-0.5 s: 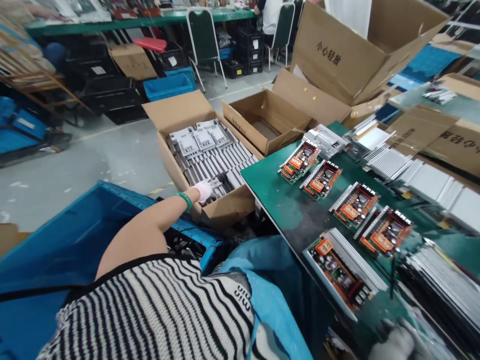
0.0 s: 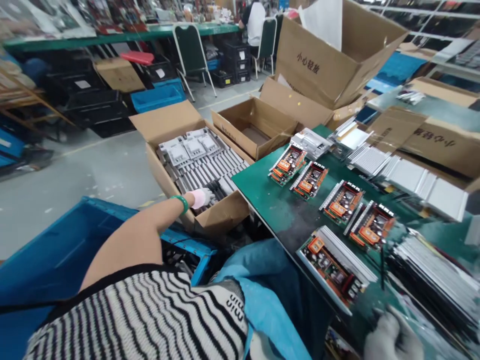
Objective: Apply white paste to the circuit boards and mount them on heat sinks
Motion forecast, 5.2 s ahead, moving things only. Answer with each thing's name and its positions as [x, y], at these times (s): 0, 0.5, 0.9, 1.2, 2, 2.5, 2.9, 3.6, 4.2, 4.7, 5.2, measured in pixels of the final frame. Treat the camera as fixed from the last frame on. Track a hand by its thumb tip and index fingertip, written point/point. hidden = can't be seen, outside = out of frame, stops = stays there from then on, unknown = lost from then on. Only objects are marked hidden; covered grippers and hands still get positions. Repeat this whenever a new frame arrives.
heat sink with mounted circuit board: [335, 268] [335, 268] [335, 268] [335, 268] [335, 268] [335, 268] [335, 268] [342, 260] stops
stack of gray plastic covers: [221, 189] [237, 181] [254, 172] [258, 174] [255, 169] [275, 174] stops
gray plastic cover: hidden hidden [255, 168] [259, 168] [256, 163] [279, 167] [338, 289] [337, 261] stops
right hand: [385, 317]/[394, 307] [385, 312]/[387, 304] [384, 309]/[380, 303] [384, 309]/[378, 302] [383, 310]/[379, 302] [374, 309]/[397, 313] [371, 316]/[380, 305] [370, 281]/[370, 276] [367, 283]/[373, 276] [367, 280]/[370, 274] [343, 283]/[368, 270]

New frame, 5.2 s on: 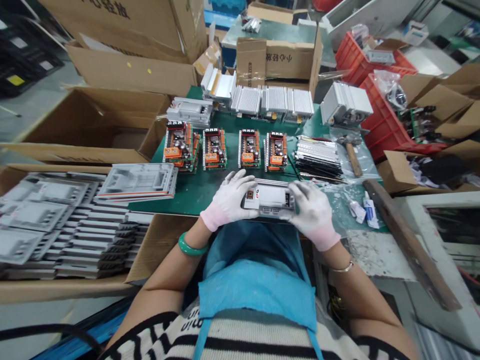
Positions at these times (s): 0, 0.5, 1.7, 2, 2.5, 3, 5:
heat sink with mounted circuit board: [270, 197] [269, 208] [269, 205] [268, 207] [265, 208] [270, 209] outside
gray plastic cover: [269, 198] [268, 202] [267, 213] [265, 214] [261, 214] [268, 215] outside
left hand: [259, 214]/[256, 185] [258, 232]/[260, 194] [252, 235]/[247, 210] [250, 230]/[252, 197] [252, 232]/[250, 194] [263, 228]/[239, 191] unknown
right hand: [278, 210]/[285, 188] [281, 225]/[279, 208] [278, 235]/[278, 226] [272, 232]/[272, 204] [267, 225]/[256, 205] [267, 227]/[270, 213] outside

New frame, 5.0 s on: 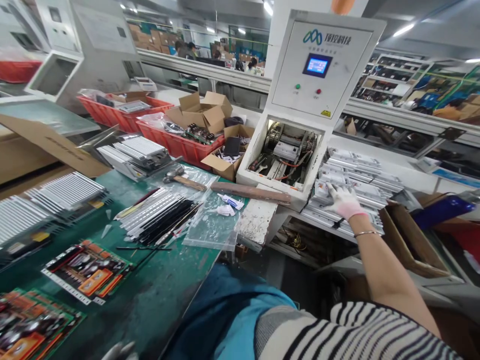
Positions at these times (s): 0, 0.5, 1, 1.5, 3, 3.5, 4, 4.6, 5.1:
aluminum heat sink with yellow tape: [75, 190] [75, 190] [75, 190] [84, 185] [126, 354] outside outside [132, 350] [132, 350]
thin black strip: hidden hidden hidden hidden [165, 227] [159, 318] [163, 354] [153, 314] [136, 335]
right hand: [321, 203]/[323, 182] [180, 214]/[171, 198] [84, 215]/[73, 199] [73, 191]/[78, 185] [169, 224]/[171, 221] [153, 315]/[159, 301] [179, 326]/[177, 328] [173, 295]/[169, 300] [164, 305]/[158, 314]

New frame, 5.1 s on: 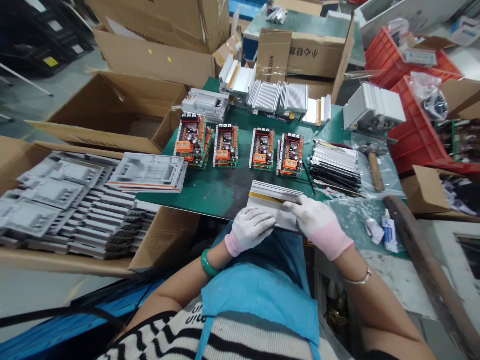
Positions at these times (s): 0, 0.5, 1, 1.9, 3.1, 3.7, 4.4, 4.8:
thin black strip: [276, 200] [272, 199] [313, 223] [300, 223] [286, 220] hidden hidden hidden
orange and green circuit board: [290, 154] [290, 154] [290, 154] [290, 154] [290, 154] [291, 151] [293, 154] [270, 206]
left hand: [274, 226]/[276, 222] [275, 225]/[276, 223] [275, 223]/[276, 221] [274, 223]/[278, 221] [274, 224]/[275, 222] [287, 184]/[295, 166] [274, 172]/[282, 167] [239, 202]/[252, 204]
right hand: [296, 210]/[286, 206] [292, 211]/[282, 206] [332, 235]/[324, 232] [323, 229]/[315, 229] [298, 223]/[298, 219] [303, 213]/[301, 211] [334, 155]/[336, 152] [338, 153]/[337, 153]

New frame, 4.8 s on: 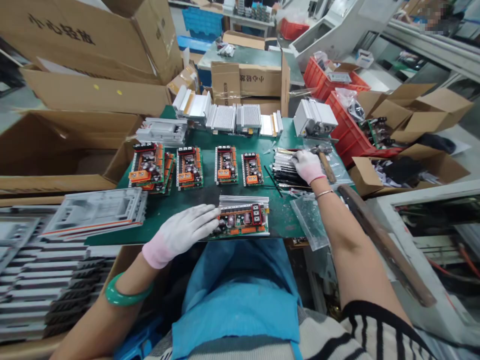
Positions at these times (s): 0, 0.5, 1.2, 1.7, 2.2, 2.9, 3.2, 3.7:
thin white strip: [289, 157] [303, 153] [282, 212] [269, 216] [264, 218] [277, 212] stops
left hand: [206, 222]/[219, 221] [218, 220]/[232, 222] [218, 226]/[230, 218] [234, 241]/[222, 197] [234, 242]/[223, 197] [233, 239]/[227, 214] stops
right hand: [294, 158]/[295, 158] [308, 157]/[306, 156] [291, 220]/[289, 212] [263, 220]/[278, 195] [258, 220]/[272, 193] [282, 221]/[279, 214] [284, 223]/[279, 218] [284, 212]/[287, 206]

